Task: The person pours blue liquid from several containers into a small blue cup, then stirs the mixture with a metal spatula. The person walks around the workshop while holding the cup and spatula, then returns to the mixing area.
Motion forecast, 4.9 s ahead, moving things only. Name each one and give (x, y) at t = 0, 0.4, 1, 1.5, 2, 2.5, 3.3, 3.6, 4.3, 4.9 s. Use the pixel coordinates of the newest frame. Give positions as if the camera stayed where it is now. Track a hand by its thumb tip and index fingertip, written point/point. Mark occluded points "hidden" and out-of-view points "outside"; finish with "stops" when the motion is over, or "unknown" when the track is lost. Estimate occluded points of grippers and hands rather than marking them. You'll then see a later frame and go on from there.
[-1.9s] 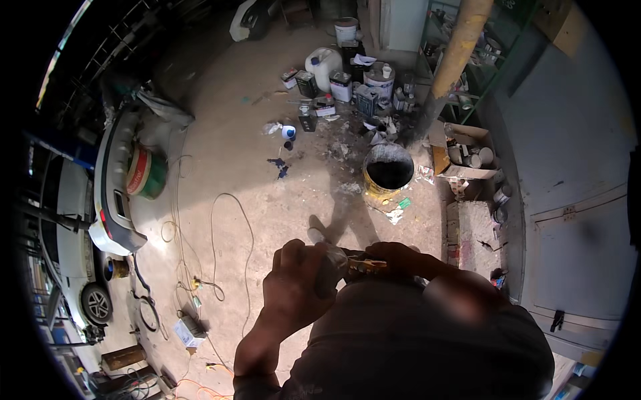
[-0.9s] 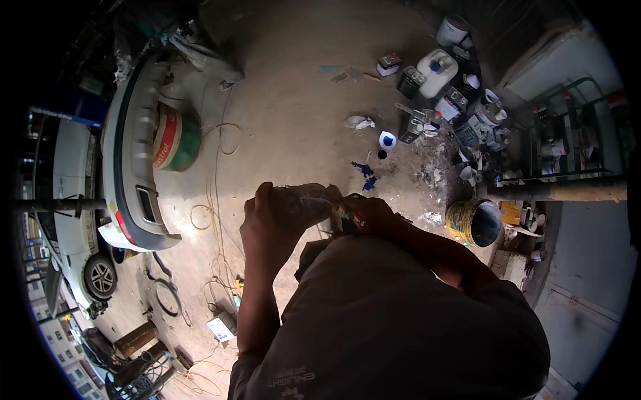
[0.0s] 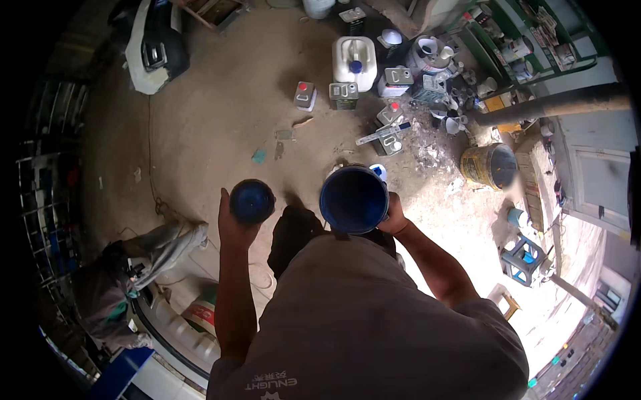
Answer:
spray gun with blue-stained cup: (354, 200) (386, 211) (387, 212) (419, 187) (409, 200) (398, 228) (407, 204) (407, 188) (373, 185) (375, 188)
round blue-stained cup lid: (251, 201) (305, 126) (339, 95) (348, 93) hidden hidden (348, 98) (348, 98) (348, 98) hidden
large white and black Yicaide can with pink stripe: (396, 81) (396, 81) (396, 81) (396, 81) (396, 81) (403, 89) (387, 101) (367, 127) (363, 171) (380, 193)
left hand: (223, 191)/(254, 185) (299, 110)/(305, 119) (331, 82)/(330, 87) (355, 100)/(356, 98) (392, 90)/(397, 69) (400, 88)/(407, 71) (382, 93)/(394, 75) (350, 125)/(375, 118) (354, 172)/(370, 166) (380, 191)/(384, 182)
right hand: (369, 213)/(364, 196) (366, 217)/(372, 212) (371, 214)/(378, 208) (399, 190)/(401, 189) (388, 203)/(393, 202) (375, 223)/(381, 226) (382, 202)/(389, 201) (384, 193)/(391, 191) (375, 205)/(380, 199) (378, 206)/(383, 203)

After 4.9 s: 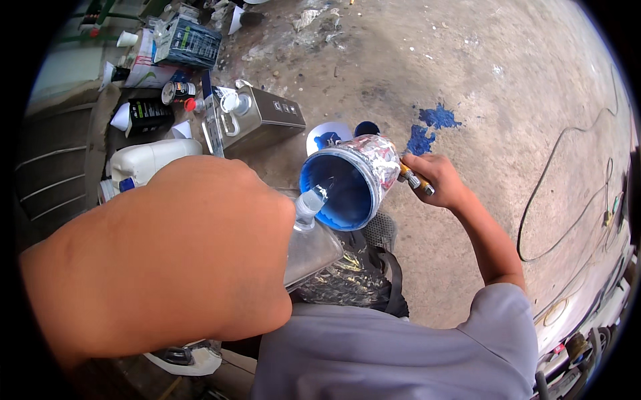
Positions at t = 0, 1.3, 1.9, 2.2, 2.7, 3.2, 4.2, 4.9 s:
spray gun with blue-stained cup: (357, 180) (353, 180) (360, 178) (361, 179) (364, 181) (363, 181) (306, 129) (342, 54)
large white and black Yicaide can with pink stripe: (311, 245) (208, 286) (204, 280) (202, 283) (202, 287) (202, 298) (178, 283) (148, 247)
left hand: (257, 294)/(241, 238) (268, 273)/(247, 242) (280, 273)/(261, 239) (281, 274)/(263, 242) (279, 273)/(265, 242) (267, 277)/(258, 244) (180, 328)/(145, 294) (143, 259)/(122, 255)
right hand: (412, 181)/(403, 165) (403, 181)/(389, 168) (401, 182)/(388, 169) (402, 183)/(390, 168) (402, 183)/(387, 171) (400, 188)/(386, 176) (323, 212)/(312, 201) (363, 175)/(369, 136)

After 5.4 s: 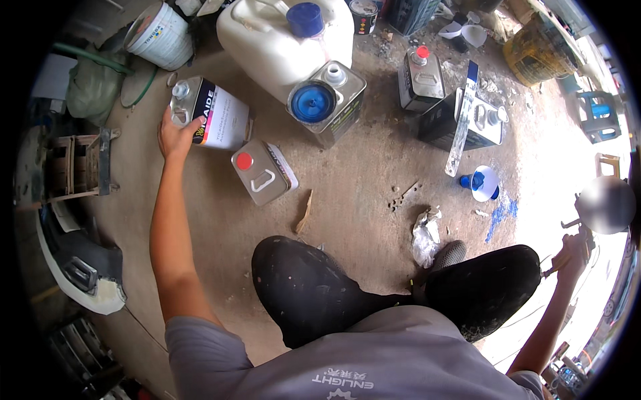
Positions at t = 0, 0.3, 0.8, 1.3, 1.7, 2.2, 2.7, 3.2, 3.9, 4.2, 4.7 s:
spray gun with blue-stained cup: (597, 214) (593, 194) (558, 195) (550, 203) (559, 198) (575, 174) (575, 181) (572, 196) (577, 201) (578, 206) (566, 220)
flat metal mixing spatula: (463, 118) (463, 118) (456, 109) (195, 73) (244, 152) (254, 158) (258, 174) stops
blue jug cap: (304, 20) (304, 20) (304, 20) (304, 20) (304, 20) (304, 20) (308, 21) (183, 47) (300, 14) (295, 21) (306, 22)
crumpled white paper: (428, 224) (428, 224) (428, 224) (428, 224) (428, 224) (428, 224) (428, 224) (428, 224) (428, 224) (428, 224) (433, 236)
left hand: (201, 119)/(173, 106) (210, 109)/(184, 92) (454, 142)/(429, 113) (220, 107)/(205, 102) (247, 187)/(228, 174) (259, 194)/(239, 184) (302, 41)/(301, 1) (185, 48)/(179, 30) (298, 18)/outside (294, 15)/outside (420, 239)/(435, 222)
right hand: (574, 237)/(578, 228) (559, 224)/(561, 214) (528, 224)/(533, 212) (522, 231)/(526, 220) (531, 229)/(536, 218) (539, 210)/(544, 198) (538, 214)/(542, 204) (535, 225)/(540, 219) (538, 231)/(543, 222) (537, 234)/(544, 222) (530, 243)/(534, 237)

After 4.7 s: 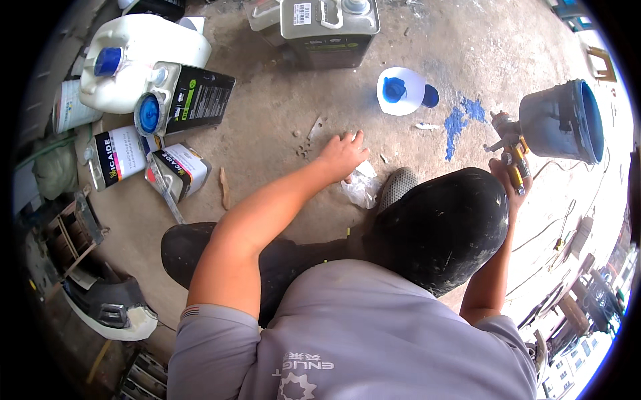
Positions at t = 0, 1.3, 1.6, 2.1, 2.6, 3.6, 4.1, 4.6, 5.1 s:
spray gun with blue-stained cup: (551, 126) (550, 94) (548, 88) (557, 96) (552, 103) (499, 131) (491, 134) (488, 134) (482, 133)
crumpled white paper: (363, 169) (119, 194) (89, 170) (95, 148) (95, 143) (79, 166) stops
left hand: (347, 176)/(362, 151) (113, 186)/(110, 187) (81, 169)/(73, 167) (91, 146)/(85, 144) (97, 146)/(87, 137) outside outside/(313, 5) (316, 1)/outside (307, 49)/outside
right hand: (497, 162)/(503, 152) (503, 144)/(504, 137) (508, 140)/(516, 123) (513, 152)/(523, 133) (503, 153)/(516, 134) (473, 171)/(477, 157) (476, 169)/(477, 157) (468, 170)/(472, 161) (468, 176)/(472, 157)

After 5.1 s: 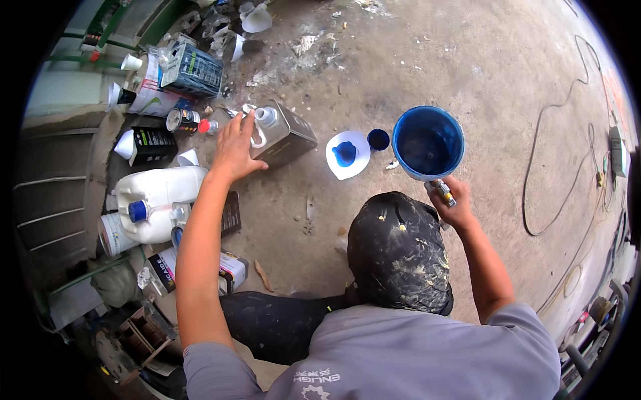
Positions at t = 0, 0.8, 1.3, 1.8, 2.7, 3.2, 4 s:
spray gun with blue-stained cup: (429, 147) (338, 165) (317, 192) (322, 188) (330, 158) (403, 119) (457, 128)
large dark metal can with silver top: (279, 135) (247, 207) (210, 236) (193, 223) (252, 195) (291, 106) (284, 108)
small Yicaide metal can: (226, 138) (226, 138) (226, 138) (226, 138) (226, 138) (226, 138) (252, 167)
small red can cap: (204, 126) (204, 126) (204, 126) (204, 126) (204, 126) (204, 126) (231, 152)
left hand: (266, 162)/(252, 111) (227, 243)/(243, 179) (230, 268)/(244, 212) (248, 259)/(246, 219) (238, 223)/(247, 169) (298, 129)/(273, 86) (266, 180)/(227, 172)
right hand: (436, 192)/(429, 174) (383, 203)/(376, 181) (372, 202)/(360, 191) (371, 201)/(359, 187) (372, 186)/(357, 176) (410, 175)/(405, 163) (439, 183)/(443, 167)

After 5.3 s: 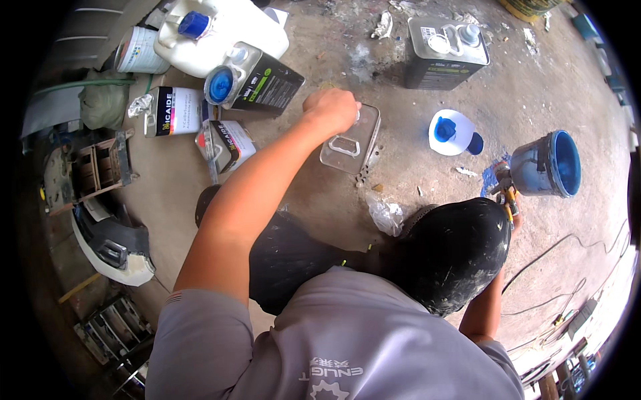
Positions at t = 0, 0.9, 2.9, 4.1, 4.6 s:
spray gun with blue-stained cup: (538, 168) (519, 155) (401, 141) (394, 145) (393, 144)
small Yicaide metal can: (351, 140) (351, 140) (342, 142) (272, 77) (265, 81)
small red can cap: (351, 108) (341, 112) (317, 126) hidden hidden
left hand: (357, 105)/(342, 112) (343, 95)/(335, 119) (286, 168)/(343, 120) (333, 152)/(344, 118) (323, 142)/(338, 111)
right hand: (494, 203)/(506, 190) (477, 199)/(490, 181) (442, 183)/(436, 168) (444, 184)/(434, 172) (442, 183)/(431, 171)

